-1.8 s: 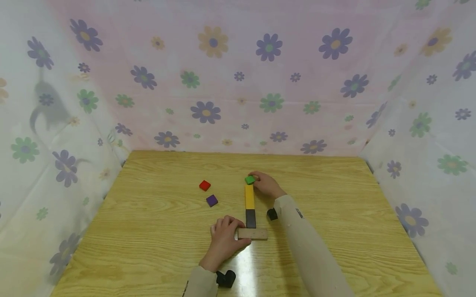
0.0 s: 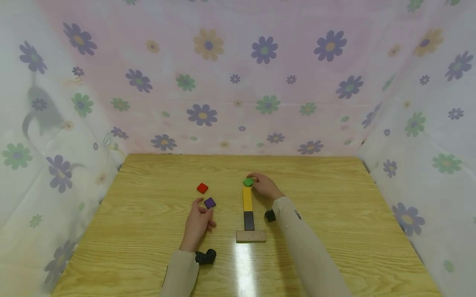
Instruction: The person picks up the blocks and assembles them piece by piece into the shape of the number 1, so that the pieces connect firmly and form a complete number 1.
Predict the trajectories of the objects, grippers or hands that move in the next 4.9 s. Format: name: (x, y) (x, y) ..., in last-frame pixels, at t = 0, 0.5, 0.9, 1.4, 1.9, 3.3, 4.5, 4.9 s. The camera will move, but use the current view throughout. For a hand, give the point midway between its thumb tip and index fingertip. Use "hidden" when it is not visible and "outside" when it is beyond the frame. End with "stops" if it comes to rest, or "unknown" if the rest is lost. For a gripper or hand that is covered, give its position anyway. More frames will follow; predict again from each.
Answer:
purple square block: (210, 203) (214, 200) (217, 198) (223, 194) (229, 189) (238, 184) stops
left hand: (211, 204) (217, 201) (220, 197) (225, 193) (231, 189) (240, 183) stops

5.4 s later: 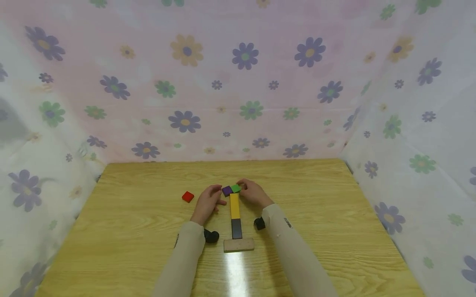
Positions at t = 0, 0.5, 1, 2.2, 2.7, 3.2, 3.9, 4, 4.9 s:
red square block: (188, 196) (188, 196) (186, 196) (185, 196) (189, 197) (195, 198) (206, 197) (207, 197) (218, 196)
left hand: (225, 189) (213, 194) (198, 200) (188, 198) (192, 199) (198, 200) (209, 200) (211, 200) (221, 198)

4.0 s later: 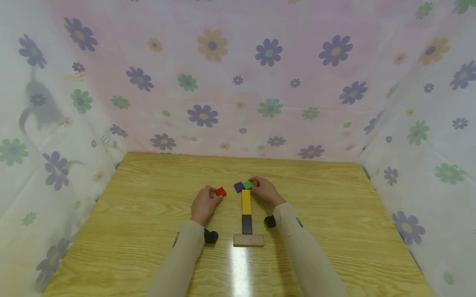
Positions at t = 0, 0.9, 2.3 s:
red square block: (220, 192) (231, 191) (233, 191)
left hand: (224, 195) (234, 194) (236, 193)

